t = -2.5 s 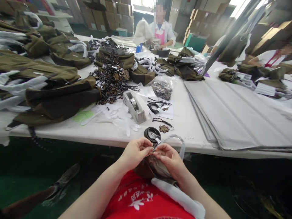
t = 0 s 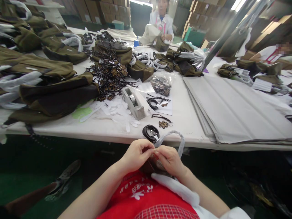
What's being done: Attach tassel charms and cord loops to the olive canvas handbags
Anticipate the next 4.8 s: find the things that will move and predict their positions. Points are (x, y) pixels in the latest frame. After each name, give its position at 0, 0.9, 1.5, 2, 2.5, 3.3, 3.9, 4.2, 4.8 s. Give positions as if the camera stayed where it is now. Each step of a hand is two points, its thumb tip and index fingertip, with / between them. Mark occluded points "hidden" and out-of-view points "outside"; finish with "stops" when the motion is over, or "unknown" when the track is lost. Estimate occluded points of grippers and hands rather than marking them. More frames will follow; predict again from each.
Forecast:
olive canvas handbag: (154, 167) (154, 162) (159, 160) (153, 161) (153, 150) (156, 152) (157, 147) (158, 144) (151, 146)
coiled black strap: (151, 133) (150, 131) (167, 166) (148, 154) hidden hidden hidden hidden hidden
charm with cord loop and ring: (160, 101) (160, 101) (160, 101) (160, 101) (160, 101) (160, 101) (160, 101) (161, 100) (166, 155)
left hand: (154, 150)/(154, 154) (150, 129)/(147, 129) (156, 166)/(159, 163) (145, 155)/(145, 153) (159, 153)/(157, 157) (151, 144)/(148, 146) (140, 136)/(138, 128) (133, 138)/(133, 132) (146, 145)/(149, 142)
right hand: (157, 153)/(153, 158) (175, 169)/(178, 160) (172, 152)/(179, 149) (169, 140)/(177, 137) (161, 134)/(166, 130) (168, 130)/(168, 125) (168, 104)/(167, 106) (164, 97)/(166, 98) (171, 140)/(173, 146)

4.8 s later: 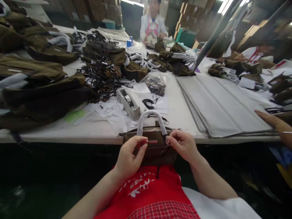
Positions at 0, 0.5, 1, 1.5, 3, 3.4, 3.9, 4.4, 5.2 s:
charm with cord loop and ring: (163, 151) (151, 164) (149, 154) (152, 154) (151, 155) (157, 161) (183, 144) (174, 132) (168, 132)
left hand: (144, 144)/(147, 141) (155, 152)/(150, 157) (149, 146)/(146, 152) (150, 149)/(150, 151) (149, 154)/(152, 149) (152, 149)/(151, 154) (162, 132)/(160, 130) (165, 129)/(158, 130) (166, 129)/(165, 129)
right hand: (168, 138)/(170, 143) (156, 144)/(154, 153) (153, 156)/(153, 152) (155, 149)/(154, 150) (152, 152)/(152, 156) (156, 151)/(154, 158) (183, 138)/(181, 146) (173, 132)/(171, 137) (166, 134)/(165, 136)

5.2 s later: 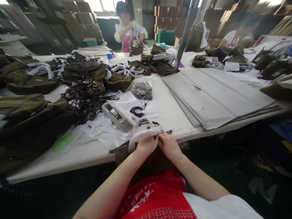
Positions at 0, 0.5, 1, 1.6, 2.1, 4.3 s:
olive canvas handbag: (144, 159) (143, 161) (142, 162) (139, 160) (149, 159) (173, 114)
charm with cord loop and ring: (159, 137) (155, 143) (151, 148) (154, 155) (175, 162) hidden
left hand: (157, 135)/(157, 135) (155, 135)/(153, 134) (143, 150)/(145, 147) (120, 175)/(116, 164) (122, 180)/(124, 160) (152, 152)/(153, 136)
right hand: (159, 139)/(159, 142) (162, 142)/(160, 139) (165, 145)/(159, 145) (157, 154)/(156, 145) (174, 148)/(170, 141) (186, 115)/(188, 115)

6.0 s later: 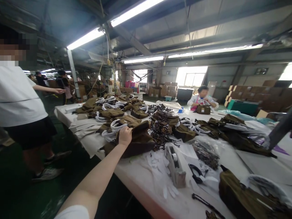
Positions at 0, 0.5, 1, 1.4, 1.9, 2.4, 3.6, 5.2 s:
olive canvas handbag: (136, 135) (156, 166) outside outside outside outside outside outside

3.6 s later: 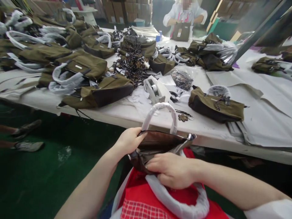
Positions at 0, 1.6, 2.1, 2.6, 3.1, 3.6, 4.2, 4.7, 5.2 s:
olive canvas handbag: (157, 151) (154, 159) (154, 156) (155, 157) (149, 154) (152, 156) (147, 153) (148, 151) (148, 150)
left hand: (149, 135)/(149, 137) (153, 149)/(156, 146) (151, 147)/(155, 144) (151, 146)/(153, 143) (142, 142)/(144, 138) (143, 144)/(146, 140) (139, 141)/(142, 138) (138, 139)/(139, 141) (134, 138)/(139, 138)

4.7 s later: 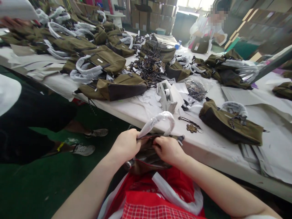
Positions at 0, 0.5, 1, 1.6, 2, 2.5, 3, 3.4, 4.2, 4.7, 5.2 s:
olive canvas handbag: (151, 155) (152, 154) (155, 150) (156, 155) (156, 158) (159, 157) (159, 157) (156, 156) stops
left hand: (143, 140)/(143, 143) (140, 138)/(144, 140) (146, 142)/(146, 144) (146, 147)/(147, 149) (146, 151)/(148, 154) (145, 150)/(147, 153) (145, 149)/(148, 152) (144, 150)/(148, 151) (150, 136)/(155, 140) (161, 119)/(165, 116) (158, 113)/(158, 112)
right hand: (154, 146)/(154, 148) (149, 163)/(149, 161) (155, 164)/(150, 162) (172, 120)/(171, 122) (162, 118)/(162, 115) (165, 116)/(166, 119) (171, 119)/(172, 124) (171, 120)/(172, 124) (170, 121)/(171, 125) (172, 120)/(172, 124) (185, 120)/(184, 123)

